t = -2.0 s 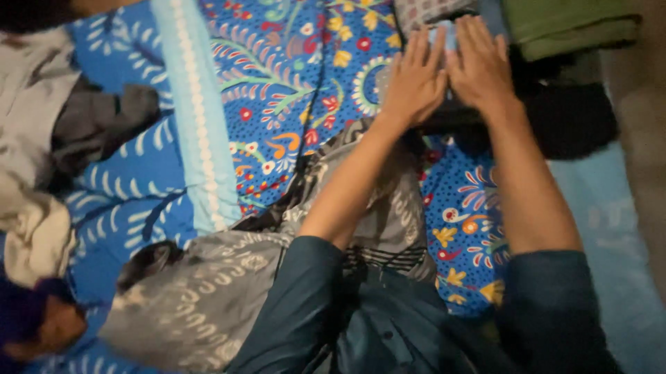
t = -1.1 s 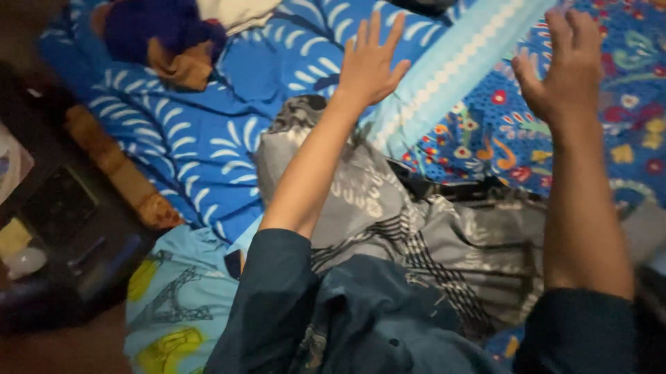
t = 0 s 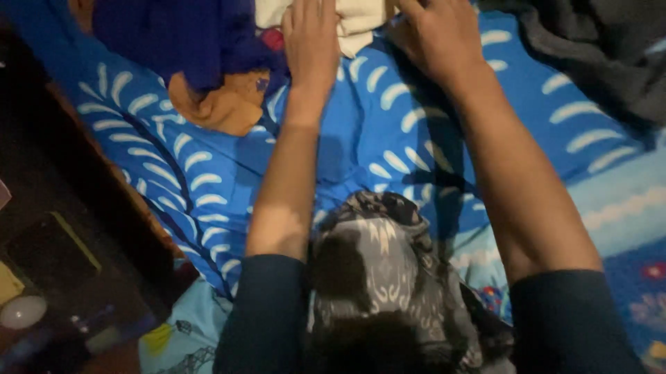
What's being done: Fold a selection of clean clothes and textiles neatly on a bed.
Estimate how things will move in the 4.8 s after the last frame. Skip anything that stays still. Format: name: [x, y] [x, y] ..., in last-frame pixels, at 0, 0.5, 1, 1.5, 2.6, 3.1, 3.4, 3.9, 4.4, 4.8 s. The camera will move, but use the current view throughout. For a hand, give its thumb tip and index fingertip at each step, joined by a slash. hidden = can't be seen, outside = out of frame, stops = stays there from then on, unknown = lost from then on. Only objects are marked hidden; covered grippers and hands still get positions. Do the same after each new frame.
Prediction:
cream knit shirt: [349, 16] [358, 26] [427, 95] [522, 179] [609, 253] [574, 247] [556, 255] [546, 297] [508, 180] [489, 172]
left hand: [338, 19]/outside [363, 79]/[358, 67] [456, 203]/[460, 199] [564, 280]/[564, 276] [642, 265]/[643, 249] [580, 205]/[547, 193] [536, 237]/[511, 213] [657, 361]/outside [538, 103]/[549, 74] [485, 145]/[481, 110]
right hand: [403, 29]/[402, 5] [443, 71]/[440, 66] [537, 199]/[533, 195] [650, 295]/[652, 291] [621, 343]/[644, 332] outside outside outside [603, 299]/[626, 287] [603, 289]/[605, 270]

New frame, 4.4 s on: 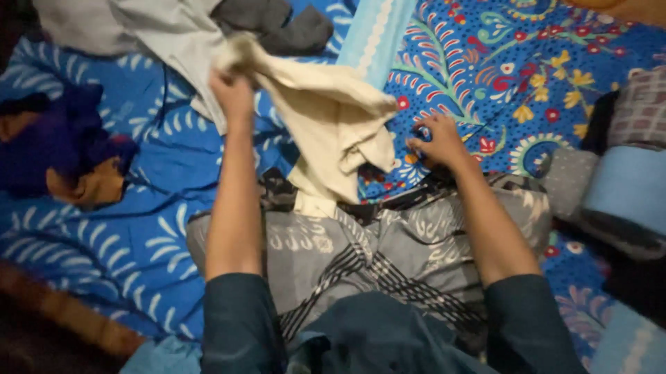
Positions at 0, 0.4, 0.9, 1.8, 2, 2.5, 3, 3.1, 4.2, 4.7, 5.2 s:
cream knit shirt: [328, 125] [303, 127] [276, 123] [351, 135] [363, 128] [361, 111] [358, 106] [364, 111] [390, 119] [380, 124] [379, 116]
left hand: [241, 69]/[234, 54] [255, 109]/[233, 93] [329, 130]/[328, 99] [248, 92]/[258, 92] [259, 77]/[269, 79] [292, 104]/[287, 97] [362, 198]/[357, 194] [414, 199]/[407, 195] [310, 166]/[282, 154] [287, 179]/[287, 190] [264, 128]/[269, 121]
right hand: [411, 143]/[417, 126] [373, 132]/[380, 124] [371, 132]/[372, 123] [426, 126]/[429, 118] [458, 118]/[456, 101] [437, 117]/[458, 119] [442, 118]/[452, 122] [469, 98]/[472, 103] [455, 141]/[478, 106] [327, 203]/[315, 178] [349, 147]/[354, 137]

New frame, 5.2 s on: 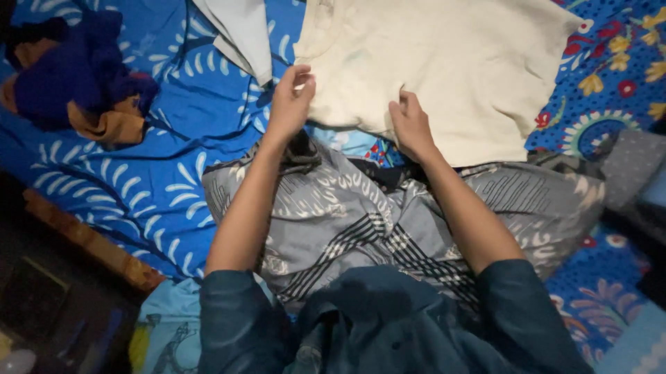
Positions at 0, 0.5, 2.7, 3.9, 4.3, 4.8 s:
cream knit shirt: [432, 73] [439, 74] [411, 61] [405, 75] [419, 74] [434, 74]
left hand: [303, 77]/[308, 69] [320, 99]/[310, 90] outside outside outside [369, 17]/[360, 3]
right hand: [391, 107]/[398, 96] [405, 127]/[415, 102] outside outside outside [531, 54]/[553, 30]

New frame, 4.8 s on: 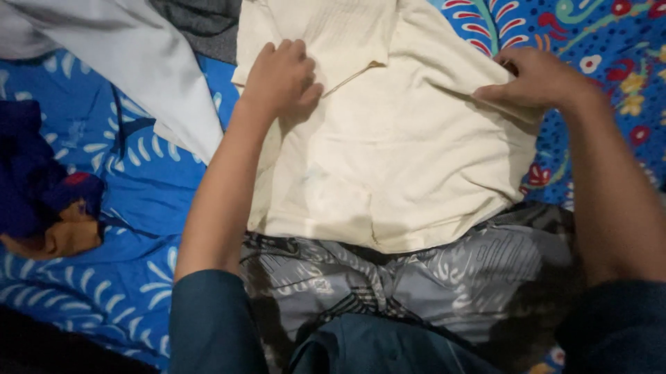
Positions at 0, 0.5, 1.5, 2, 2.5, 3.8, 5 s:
cream knit shirt: [390, 130] [405, 127] [402, 134] [401, 137] [390, 173] [371, 196] [395, 157]
left hand: [315, 90]/[303, 79] [356, 108]/[352, 75] unknown
right hand: [480, 98]/[496, 70] [509, 68]/[518, 59] unknown

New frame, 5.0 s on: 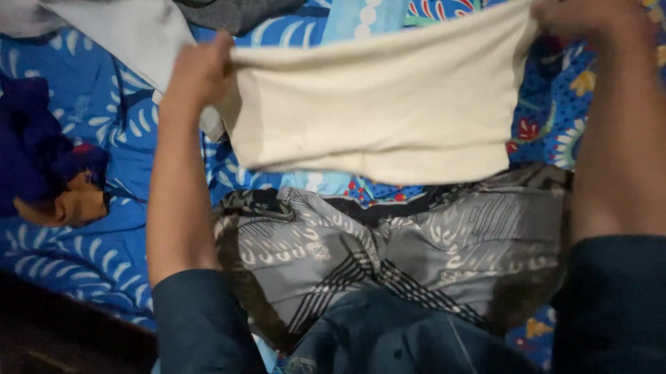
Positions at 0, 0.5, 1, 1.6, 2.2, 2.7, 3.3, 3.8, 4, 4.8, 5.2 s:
cream knit shirt: [380, 104] [358, 66] [351, 69] [343, 72] [346, 76] [345, 73] [342, 79] [355, 127] [356, 117] [354, 105] [354, 111]
left hand: [234, 72]/[228, 48] [255, 120]/[249, 100] [220, 118]/[222, 110] [288, 81]/[275, 43] [272, 64]/[235, 20] [262, 141]/[273, 125] [250, 131]/[249, 127] [248, 175]/[260, 166] [238, 146]/[243, 144] [325, 130]/[313, 98] [287, 136]/[273, 107]
right hand: [531, 20]/[541, 10] [495, 82]/[492, 57] [503, 97]/[493, 88] [426, 39]/[429, 4] [478, 27]/outside [431, 123]/[430, 91] [456, 125]/[448, 112] [478, 129]/[471, 120] [476, 75]/[471, 64] [328, 120]/[321, 88] [416, 75]/[422, 35]

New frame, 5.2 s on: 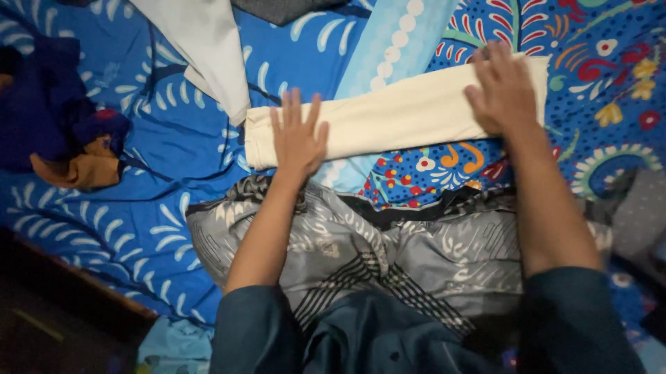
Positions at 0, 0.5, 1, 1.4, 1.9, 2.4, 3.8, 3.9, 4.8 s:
cream knit shirt: [398, 112] [388, 119] [388, 119] [388, 118] [402, 117] [407, 122] [369, 131] [374, 131] [379, 133]
left hand: [326, 125]/[318, 94] [262, 132]/[243, 118] [270, 136]/[268, 141] [273, 139]/[268, 133] [307, 132]/[307, 120] [350, 150]/[347, 136] [294, 137]/[296, 130] [304, 137]/[304, 127] [335, 134]/[322, 129]
right hand: [467, 87]/[480, 48] [492, 79]/[516, 39] [315, 109]/[314, 83] [296, 123]/[292, 103] [343, 94]/[323, 94] [346, 121]/[337, 83] [336, 114]/[323, 103] [347, 110]/[338, 102] [370, 124]/[373, 100]

